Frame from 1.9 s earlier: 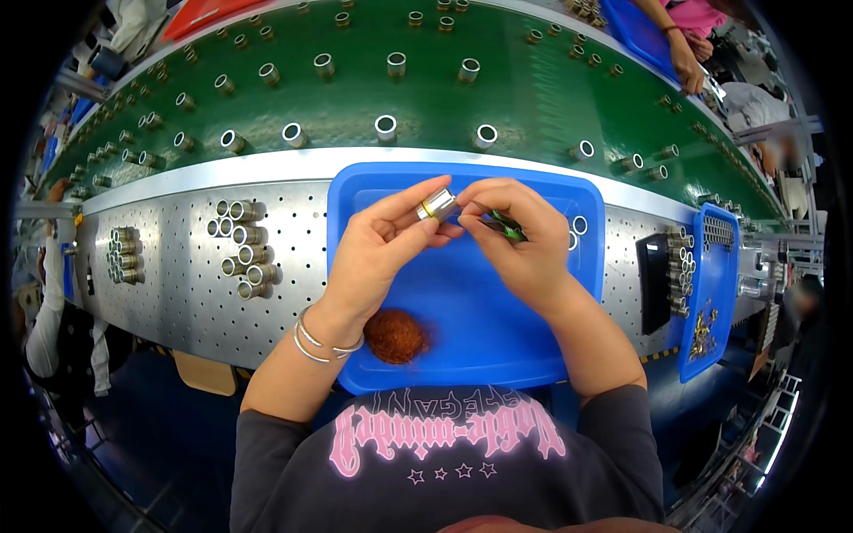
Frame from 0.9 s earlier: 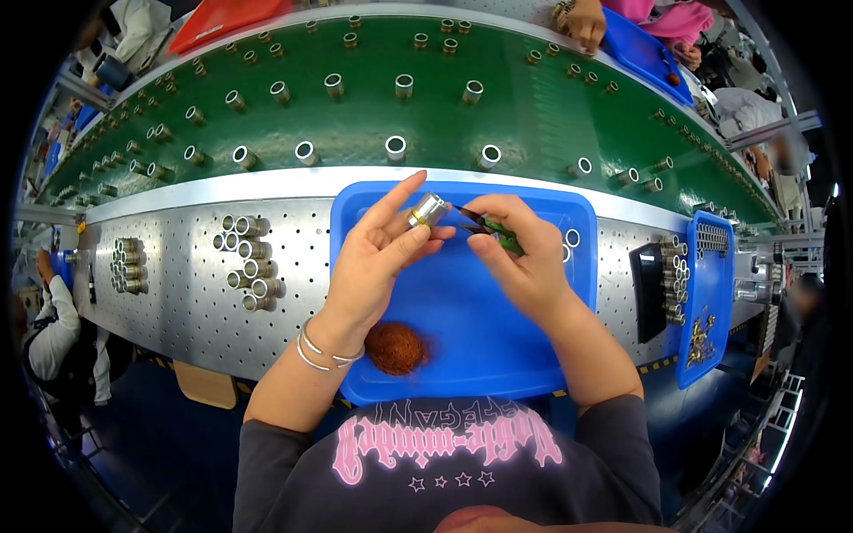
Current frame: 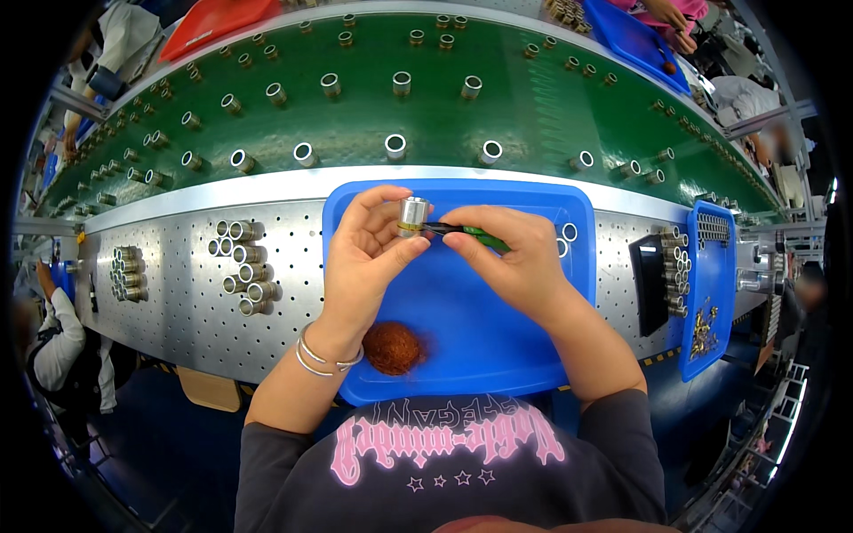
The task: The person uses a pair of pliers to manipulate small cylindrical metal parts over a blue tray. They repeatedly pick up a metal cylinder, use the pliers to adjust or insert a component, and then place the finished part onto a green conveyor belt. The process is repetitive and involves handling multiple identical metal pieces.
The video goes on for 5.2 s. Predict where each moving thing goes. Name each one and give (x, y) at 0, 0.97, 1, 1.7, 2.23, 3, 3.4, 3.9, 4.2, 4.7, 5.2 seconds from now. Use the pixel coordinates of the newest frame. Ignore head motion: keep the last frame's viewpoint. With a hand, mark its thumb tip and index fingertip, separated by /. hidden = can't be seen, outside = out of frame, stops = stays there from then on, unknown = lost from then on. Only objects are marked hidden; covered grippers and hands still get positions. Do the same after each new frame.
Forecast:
green-handled snip pliers: (469, 235) (506, 214) (511, 210) (499, 228) (489, 242) (502, 286) (518, 296) (500, 260) (534, 257) (547, 242) (510, 282)
silver metal cylinder with yellow band: (413, 216) (406, 215) (406, 212) (365, 142) (393, 143) stops
silver metal cylinder with yellow band: (472, 87) (472, 87) (472, 87) (475, 96) (421, 262) (415, 285) (419, 273) (440, 296) (430, 284) (423, 274) (422, 274)
left hand: (425, 244)/(405, 192) (409, 223)/(413, 211) (404, 215)/(411, 207) (392, 176)/(394, 159) (432, 268)/(430, 218) (416, 289)/(418, 238) (409, 275)/(413, 229) (428, 293)/(438, 245) (431, 292)/(428, 240) (413, 277)/(417, 232) (424, 285)/(420, 233)
right hand: (450, 238)/(450, 220) (476, 221)/(472, 220) (482, 211)/(476, 211) (479, 97)/(483, 94) (450, 249)/(448, 231) (466, 300)/(473, 293) (484, 303)/(485, 292) (465, 268)/(463, 250) (486, 268)/(490, 268) (494, 260)/(494, 258) (458, 294)/(462, 284)

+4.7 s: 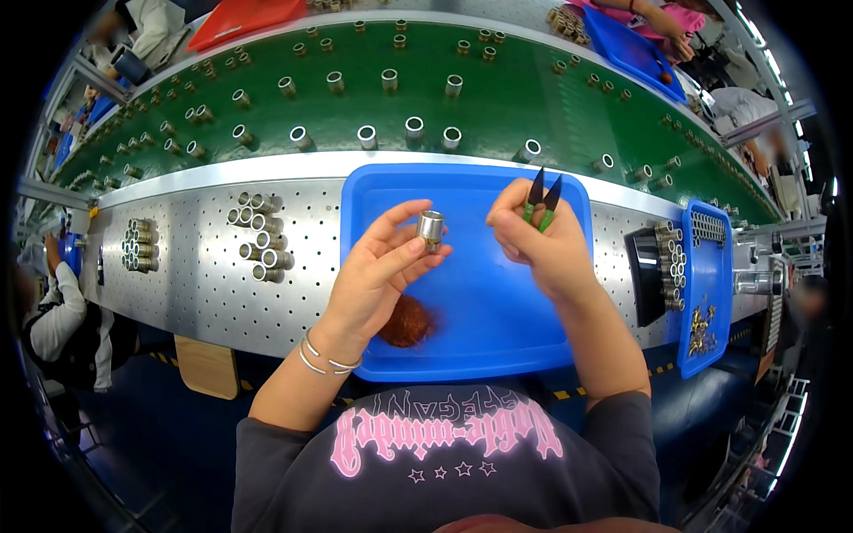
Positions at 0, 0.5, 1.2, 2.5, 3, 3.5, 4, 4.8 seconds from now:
green-handled snip pliers: (540, 205) (508, 241) (562, 172) (500, 210) (472, 242) (468, 246) (475, 238) (489, 247)
left hand: (420, 239)/(426, 204) (430, 248)/(428, 204) (426, 249)/(424, 207) (413, 237)/(411, 202) (420, 244)/(414, 204) (427, 251)/(417, 210) (424, 245)/(424, 210) (438, 258)/(434, 213)
right hand: (493, 220)/(493, 220) (461, 251)/(465, 243) (509, 181)/(512, 185) (476, 221)/(479, 184) (455, 251)/(455, 228) (457, 250)/(458, 239) (448, 261)/(455, 238) (466, 252)/(466, 233)

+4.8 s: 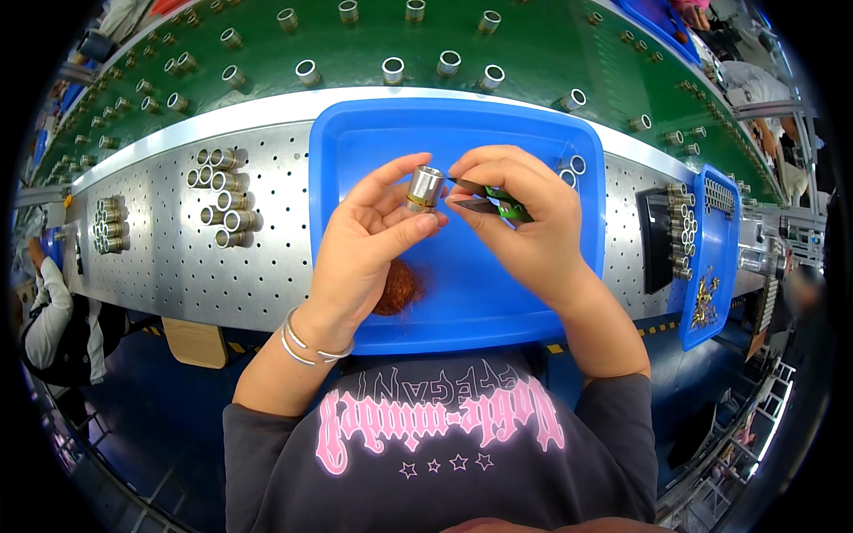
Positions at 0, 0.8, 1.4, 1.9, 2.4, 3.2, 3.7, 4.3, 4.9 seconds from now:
green-handled snip pliers: (494, 201) (512, 208) (471, 202) (472, 205) (484, 196) (524, 24) (476, 111) (475, 216) (520, 167)
silver metal cylinder with yellow band: (425, 189) (431, 204) (407, 182) (418, 186) (411, 188) (292, 63) (290, 54) stops
silver metal cylinder with yellow band: (489, 21) (489, 21) (489, 21) (489, 21) (489, 21) (518, 27) (425, 132) (394, 167) (420, 190)
left hand: (430, 213)/(424, 157) (431, 224)/(442, 173) (419, 209)/(404, 153) (427, 219)/(408, 156) (420, 218)/(406, 161) (314, 61)/(307, 44) (432, 163)/(429, 105) (387, 183)/(388, 132) (409, 213)/(411, 150)
right hand: (465, 207)/(466, 184) (484, 212)/(480, 186) (453, 215)/(453, 192) (455, 212)/(456, 198) (462, 209)/(467, 189) (521, 29)/(524, 24) (444, 127)/(445, 117) (451, 223)/(452, 206) (473, 185)/(473, 177)

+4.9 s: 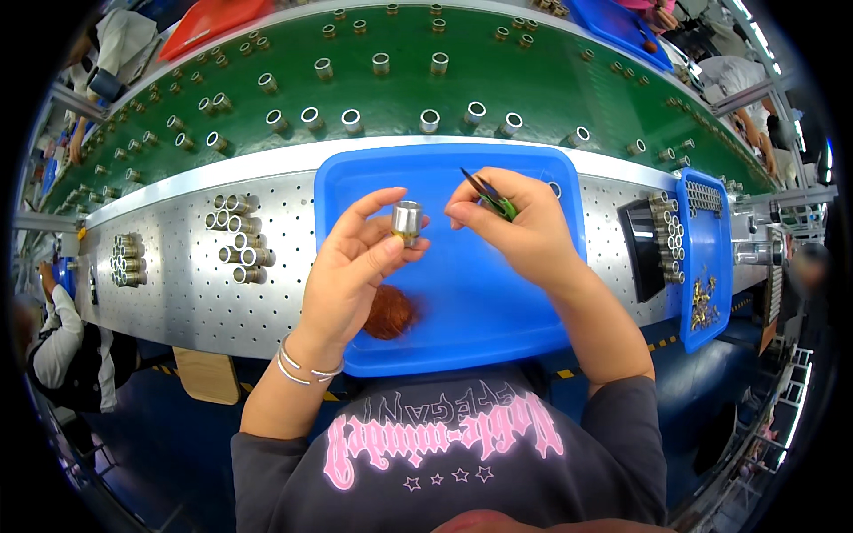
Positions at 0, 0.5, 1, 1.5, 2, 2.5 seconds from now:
green-handled snip pliers: (492, 196) (483, 201) (481, 176) (558, 134) (536, 148) (440, 231)
silver metal cylinder with yellow band: (407, 220) (393, 212) (400, 219) (393, 215) (390, 219) (385, 219)
right hand: (453, 215)/(454, 209) (444, 215)/(442, 217) (443, 200)/(439, 206) (520, 137)/(508, 147) (515, 156)/(487, 147) (434, 239)/(435, 221)

